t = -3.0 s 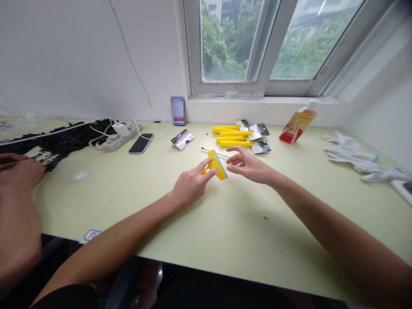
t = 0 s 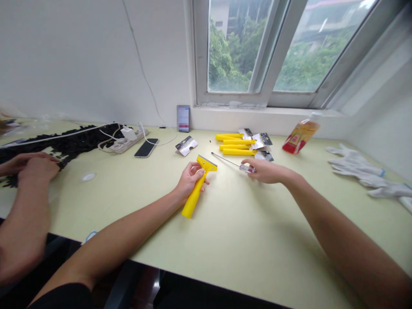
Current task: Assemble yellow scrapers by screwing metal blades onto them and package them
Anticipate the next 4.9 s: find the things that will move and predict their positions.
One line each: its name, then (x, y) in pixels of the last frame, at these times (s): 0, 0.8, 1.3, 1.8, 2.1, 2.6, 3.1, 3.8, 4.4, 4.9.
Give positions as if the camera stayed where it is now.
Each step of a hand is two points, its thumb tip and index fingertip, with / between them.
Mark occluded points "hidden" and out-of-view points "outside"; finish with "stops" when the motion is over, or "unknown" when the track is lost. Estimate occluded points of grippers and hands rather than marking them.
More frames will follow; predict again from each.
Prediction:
screwdriver with clear purple handle: (239, 167) (250, 164) (249, 164) (250, 163) (250, 164) (242, 159) (244, 155) stops
right hand: (248, 174)/(241, 166) (259, 164)/(251, 161) (260, 165)/(251, 161) (262, 165)/(254, 160) (263, 166)/(253, 159) (258, 158)/(256, 145) (263, 153)/(265, 136) (268, 144)/(268, 136) (265, 149)/(266, 135) (264, 146)/(264, 139)

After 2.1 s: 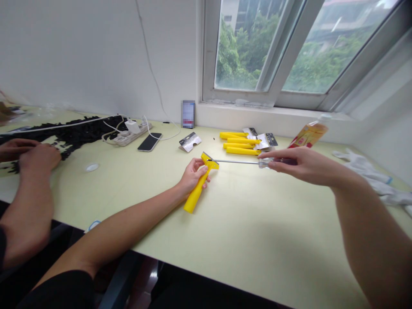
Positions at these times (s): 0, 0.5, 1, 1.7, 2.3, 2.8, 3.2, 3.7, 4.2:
screwdriver with clear purple handle: (257, 163) (251, 158) (251, 154) (250, 152) (252, 152) (250, 151) stops
right hand: (269, 167)/(258, 159) (266, 158)/(264, 145) (271, 154)/(273, 136) (276, 144)/(276, 137) (273, 150)/(274, 135) (272, 146)/(272, 139) (273, 143)/(272, 138) (272, 143)/(274, 137) (267, 146)/(272, 140)

